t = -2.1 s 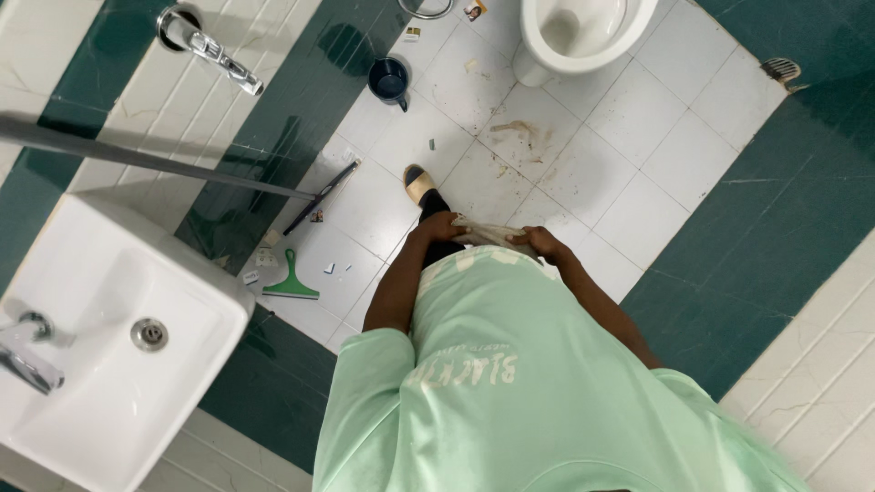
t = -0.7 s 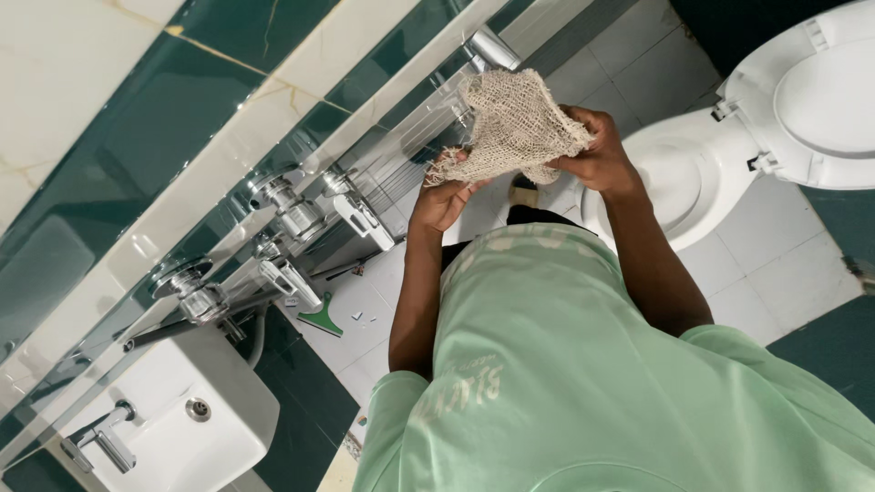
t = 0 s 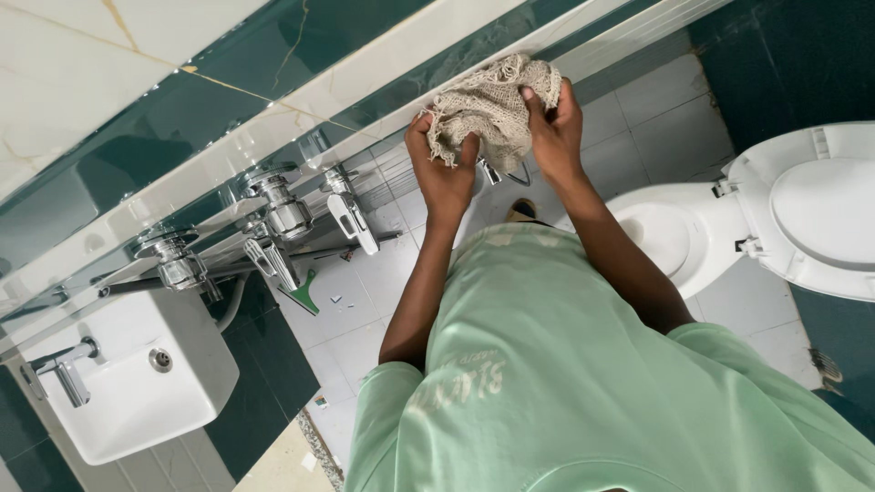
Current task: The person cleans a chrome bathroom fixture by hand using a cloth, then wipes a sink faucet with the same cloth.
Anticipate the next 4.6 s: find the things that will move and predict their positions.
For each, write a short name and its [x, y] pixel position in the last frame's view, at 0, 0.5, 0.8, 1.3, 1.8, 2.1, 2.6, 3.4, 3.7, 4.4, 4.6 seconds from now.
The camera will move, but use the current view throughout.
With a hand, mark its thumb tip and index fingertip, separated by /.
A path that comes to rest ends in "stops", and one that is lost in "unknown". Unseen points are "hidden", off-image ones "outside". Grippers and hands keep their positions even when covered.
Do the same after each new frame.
beige mesh cloth: [489, 112] [481, 98] [493, 84] [478, 84] [486, 115] [470, 152] [450, 233] [436, 261] [445, 274] [452, 267] [448, 263]
left hand: [475, 136]/[432, 114] [466, 127]/[467, 131] [470, 126]/[456, 113] [479, 120]/[458, 106] [477, 165]/[475, 134] [461, 177]/[459, 154] [440, 237]/[428, 233] [427, 275]/[420, 266] [438, 275]/[427, 273] [462, 292]/[458, 256] [465, 287]/[448, 249]
right hand: [524, 93]/[529, 83] [520, 86]/[519, 84] [502, 124]/[522, 86] [482, 116]/[510, 92] [495, 173]/[513, 132] [490, 207]/[499, 168] [459, 259]/[468, 228] [456, 277]/[454, 245] [463, 280]/[460, 249] [466, 269]/[463, 238] [460, 264]/[456, 230]

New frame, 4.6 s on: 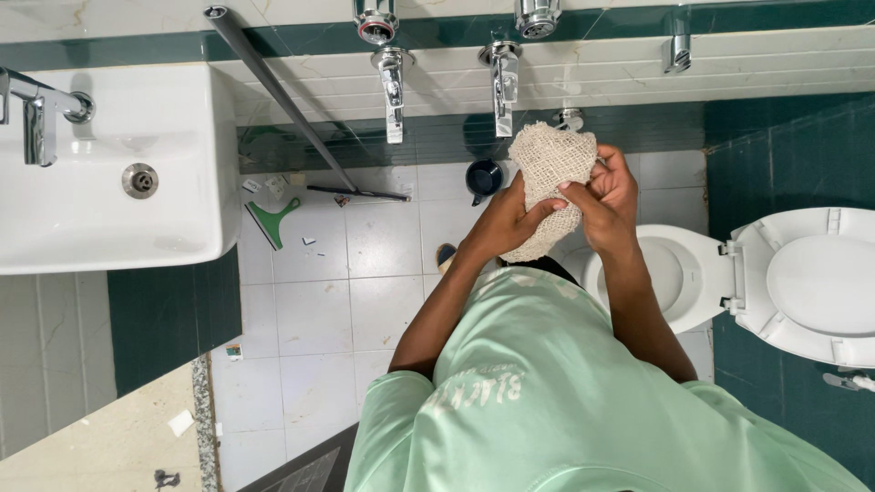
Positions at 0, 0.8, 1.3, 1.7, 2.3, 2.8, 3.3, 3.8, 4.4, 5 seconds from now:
beige mesh cloth: [550, 178] [538, 173] [533, 168] [542, 162] [548, 159] [531, 164] [542, 146] [565, 152] [557, 168] [556, 162]
chrome handheld bidet sprayer: hidden hidden hidden hidden hidden hidden hidden [553, 130] [554, 148] [557, 142]
left hand: [562, 203]/[548, 168] [543, 180]/[543, 157] [537, 182]/[538, 160] [543, 183]/[547, 161] [541, 196]/[536, 172] [519, 188]/[525, 164] [534, 193]/[526, 158] [534, 198]/[531, 168] [520, 202]/[532, 188] [533, 203]/[539, 183]
right hand: [565, 181]/[580, 147] [559, 167]/[548, 164] [545, 182]/[545, 166] [553, 183]/[552, 153] [553, 186]/[550, 167] [539, 188]/[553, 177] [565, 166]/[558, 138] [565, 168]/[574, 149] [555, 187]/[563, 162] [556, 191]/[562, 162]

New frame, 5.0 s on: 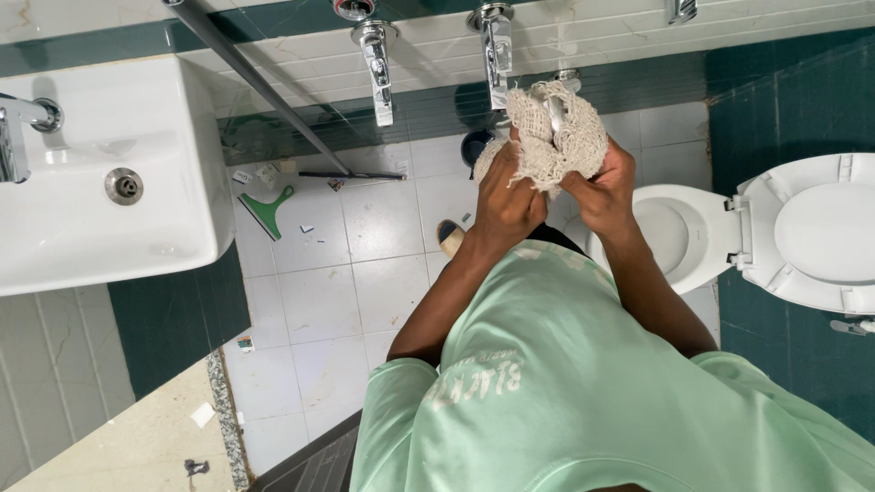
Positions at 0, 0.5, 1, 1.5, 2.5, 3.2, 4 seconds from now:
beige mesh cloth: [554, 137] [601, 144] [563, 163] [562, 166] [681, 136] [751, 47] [738, 33]
chrome handheld bidet sprayer: [554, 115] [615, 114] [569, 152] [633, 117] [723, 69] outside outside
left hand: [532, 182]/[537, 161] [551, 188]/[544, 167] [555, 195]/[549, 131] [540, 200]/[548, 186] [642, 171]/[649, 130] [718, 95]/[722, 53] [681, 77]/[677, 50]
right hand: [555, 167]/[560, 136] [599, 168]/[613, 130] [572, 202]/[568, 152] [569, 191]/[570, 162] [678, 153]/[690, 118] [747, 62]/[767, 39] [741, 42]/[750, 27]

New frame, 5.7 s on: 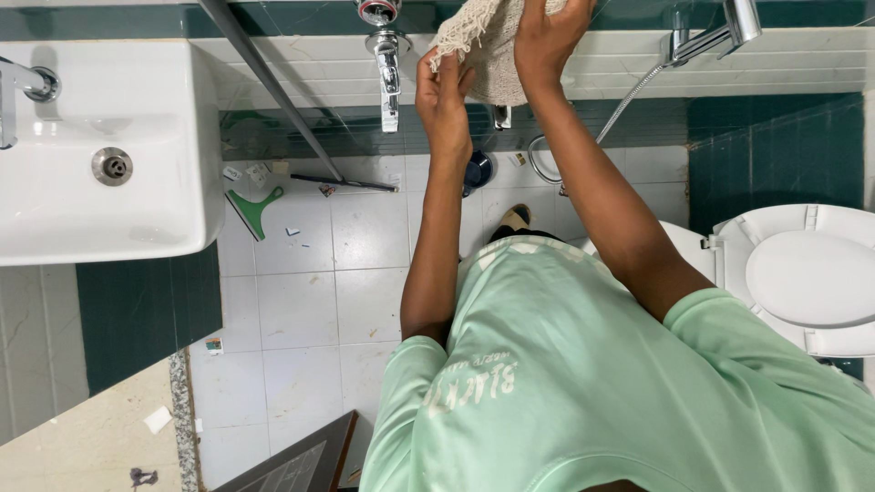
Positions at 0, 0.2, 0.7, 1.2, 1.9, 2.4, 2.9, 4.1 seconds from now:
beige mesh cloth: [489, 44] [503, 45] [531, 11] [523, 30] [570, 31] [532, 19] [504, 19] [567, 51]
left hand: [447, 58]/[454, 47] [463, 48]/[475, 41] [509, 51]/[524, 46] [479, 60]/[491, 50] [574, 110]/[576, 91] [537, 50]/[535, 24] unknown
right hand: outside outside [548, 1]/outside outside outside outside outside outside

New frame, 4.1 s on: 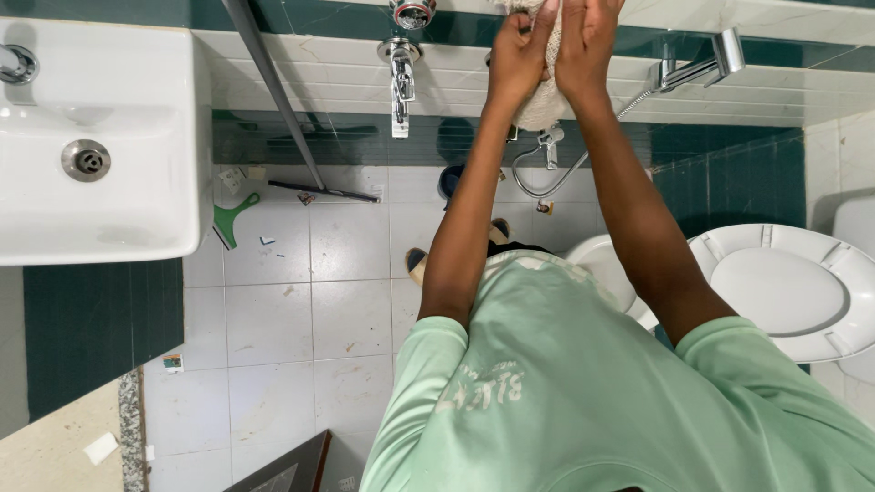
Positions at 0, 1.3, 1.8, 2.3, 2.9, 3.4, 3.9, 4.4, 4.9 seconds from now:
beige mesh cloth: [543, 75] [489, 110] [439, 119] [433, 122] [450, 79] [442, 71] [431, 82] [422, 80] [416, 100]
left hand: [550, 13]/[542, 27] [469, 123]/[458, 121] [419, 81]/[413, 82] [425, 66]/[426, 68] [441, 78]/[428, 76] [423, 85]/[424, 95] [403, 122]/[396, 134] [410, 109]/[408, 108] [416, 112]/[409, 125]
right hand: outside [518, 85]/[516, 84] unknown

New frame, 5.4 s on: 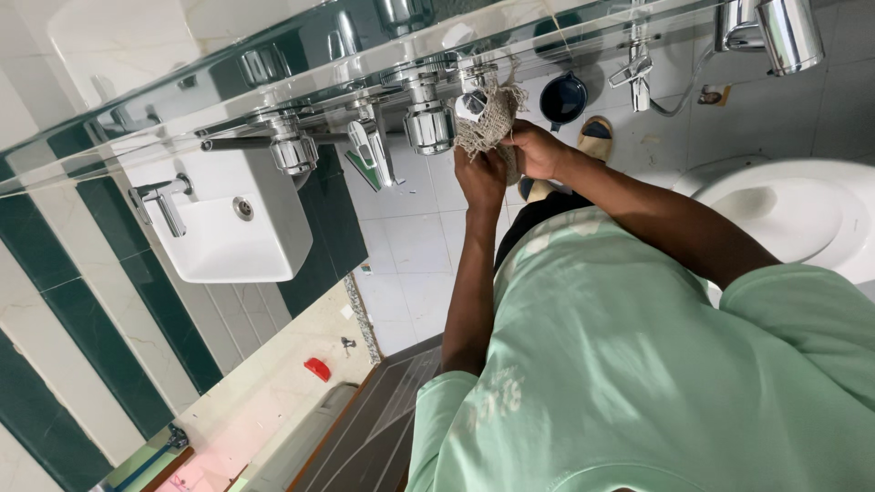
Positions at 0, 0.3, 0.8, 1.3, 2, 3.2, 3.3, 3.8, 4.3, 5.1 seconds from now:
beige mesh cloth: [489, 126] [488, 153] [492, 143] [494, 154] [503, 144] [491, 140] [485, 153] [475, 220] [418, 168] [458, 141]
chrome tap lever handle: [473, 105] [475, 116] [475, 116] [475, 116] [475, 116] [479, 130] stops
left hand: [489, 149]/[488, 138] [501, 173]/[499, 149] [497, 141]/[475, 127] [484, 144]/[468, 139] [477, 166]/[470, 161] [485, 173]/[480, 158] [487, 172]/[480, 162] [454, 227]/[451, 228] [387, 205]/[373, 192] [449, 181]/[451, 167]
right hand: [501, 141]/[487, 133] [503, 144]/[488, 150] [488, 88]/[477, 100] [490, 113]/[477, 119] [532, 109]/[505, 106] [490, 134]/[496, 153] [491, 141]/[499, 160] [482, 212]/[492, 225] [457, 151]/[457, 148] [472, 152]/[490, 142]

